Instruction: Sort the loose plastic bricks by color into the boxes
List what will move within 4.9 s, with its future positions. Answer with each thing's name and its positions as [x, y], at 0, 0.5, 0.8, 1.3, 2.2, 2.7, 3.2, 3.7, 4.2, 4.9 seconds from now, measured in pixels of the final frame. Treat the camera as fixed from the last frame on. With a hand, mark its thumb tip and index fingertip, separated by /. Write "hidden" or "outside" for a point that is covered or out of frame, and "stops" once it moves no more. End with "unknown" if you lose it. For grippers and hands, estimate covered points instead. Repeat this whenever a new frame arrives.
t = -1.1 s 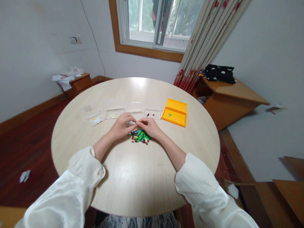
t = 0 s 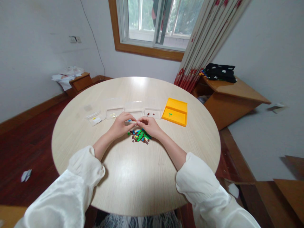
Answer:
left hand: [136, 123]/[136, 123] [137, 123]/[135, 124] [137, 123]/[135, 124] [137, 123]/[136, 124] [115, 112]/[116, 113] stops
right hand: [136, 123]/[135, 124] [136, 123]/[135, 125] [136, 123]/[135, 125] [136, 124]/[135, 126] [138, 125]/[135, 126] [143, 128]/[140, 129] [142, 131]/[139, 132] [143, 130]/[139, 132] [144, 130]/[139, 132] [141, 129]/[140, 131]

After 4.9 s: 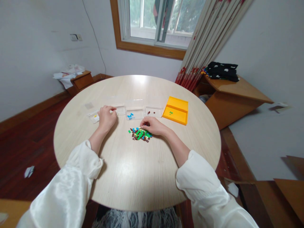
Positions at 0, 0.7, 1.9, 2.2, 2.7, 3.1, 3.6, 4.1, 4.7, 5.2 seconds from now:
small cream brick: [141, 128] [139, 123] [114, 112] hidden hidden hidden hidden hidden hidden hidden
small cream brick: hidden hidden [136, 130] [135, 129] [137, 129] [138, 121] [137, 121] [114, 109] [115, 112] hidden
left hand: [114, 111]/[116, 110] [137, 122]/[136, 122] [113, 111]/[114, 111] [112, 111]/[114, 110] [122, 110]/[123, 111] [137, 122]/[136, 121] [136, 120]/[136, 121] [113, 109]/[114, 110] [113, 111]/[115, 110] [113, 108]/[115, 108]
right hand: [142, 127]/[141, 129] [140, 121]/[139, 122] [138, 129]/[135, 130] [137, 130]/[134, 131] [138, 127]/[136, 128] [139, 121]/[139, 122] [138, 120]/[138, 122] [146, 125]/[142, 127] [141, 128]/[138, 128] [140, 129]/[137, 129]

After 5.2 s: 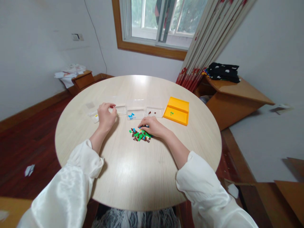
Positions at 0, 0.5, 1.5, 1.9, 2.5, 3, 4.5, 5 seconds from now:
small blue brick: [140, 127] [141, 123] [139, 119] [140, 118] [138, 119] [138, 120] [139, 120] [141, 117]
left hand: [114, 108]/[116, 107] [130, 113]/[130, 114] [140, 120]/[138, 124] [140, 120]/[137, 125] [140, 120]/[137, 125] [139, 120]/[135, 124] [140, 120]/[136, 124] [134, 114]/[134, 118]
right hand: [140, 129]/[138, 129] [140, 123]/[139, 123] [138, 120]/[139, 121] [137, 121]/[139, 120] [137, 121]/[137, 122] [137, 123]/[135, 120] [137, 120]/[137, 121] [140, 118]/[140, 118]

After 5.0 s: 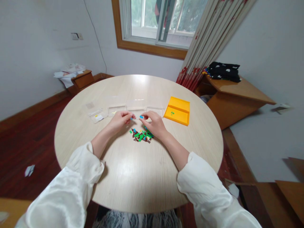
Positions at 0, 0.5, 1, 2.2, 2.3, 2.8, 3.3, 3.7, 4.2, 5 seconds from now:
left hand: [135, 114]/[134, 118] [124, 108]/[126, 115] [125, 110]/[126, 117] [134, 130]/[136, 131] [134, 131]/[135, 132] [137, 133]/[136, 134] [137, 128]/[137, 129] [135, 122]/[137, 123] [137, 122]/[137, 121] [139, 123]/[138, 122]
right hand: [140, 118]/[140, 118] [142, 113]/[140, 110] [138, 124]/[134, 126] [141, 127]/[140, 127] [141, 127]/[140, 128] [141, 127]/[140, 128] [142, 125]/[140, 125] [142, 121]/[139, 120] [140, 121]/[138, 121] [138, 122]/[137, 122]

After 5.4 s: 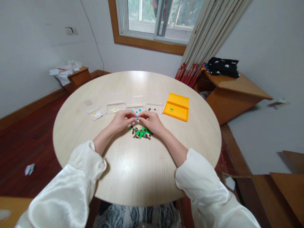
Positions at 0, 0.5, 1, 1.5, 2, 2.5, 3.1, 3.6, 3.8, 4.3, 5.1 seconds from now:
small blue brick: [137, 118] [136, 117] [136, 116] [128, 111] [130, 112] [131, 113] hidden hidden hidden hidden hidden
small brown brick: hidden hidden hidden hidden hidden hidden hidden hidden [143, 122] [152, 108] [154, 108]
left hand: [138, 119]/[137, 119] [138, 118]/[136, 117] [136, 116]/[136, 116] [127, 111]/[128, 111] [127, 111]/[130, 111] [129, 111]/[131, 111] [132, 114]/[133, 115] stops
right hand: [137, 118]/[136, 119] [137, 118]/[137, 116] [137, 117]/[138, 115] [140, 116]/[139, 114] [143, 116]/[140, 116] [147, 121]/[143, 123] [148, 122]/[143, 124] [145, 123]/[142, 123] [146, 123]/[143, 124] [152, 109]/[150, 109] [155, 110]/[150, 109]

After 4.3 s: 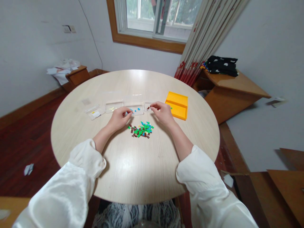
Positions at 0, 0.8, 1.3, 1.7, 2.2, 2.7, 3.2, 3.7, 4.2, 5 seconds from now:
small blue brick: [142, 123] [142, 123] [142, 123] [142, 123] [142, 119] [138, 117] [138, 117] [136, 117] [131, 112] hidden
small brown brick: hidden hidden hidden hidden hidden hidden hidden hidden [140, 122] [143, 116]
left hand: [132, 114]/[133, 114] [133, 114]/[133, 115] [132, 113]/[132, 114] [132, 113]/[132, 115] [133, 114]/[133, 116] [138, 118]/[138, 118] [138, 117]/[138, 118] [136, 117]/[136, 118] [131, 112]/[131, 113] [133, 112]/[131, 116]
right hand: [151, 107]/[149, 108] [153, 108]/[149, 107] [145, 123]/[140, 124] [144, 123]/[141, 125] [143, 118]/[141, 120] [139, 117]/[138, 117] [139, 117]/[138, 116] [144, 118]/[140, 118] [144, 122]/[138, 124] [144, 116]/[142, 117]

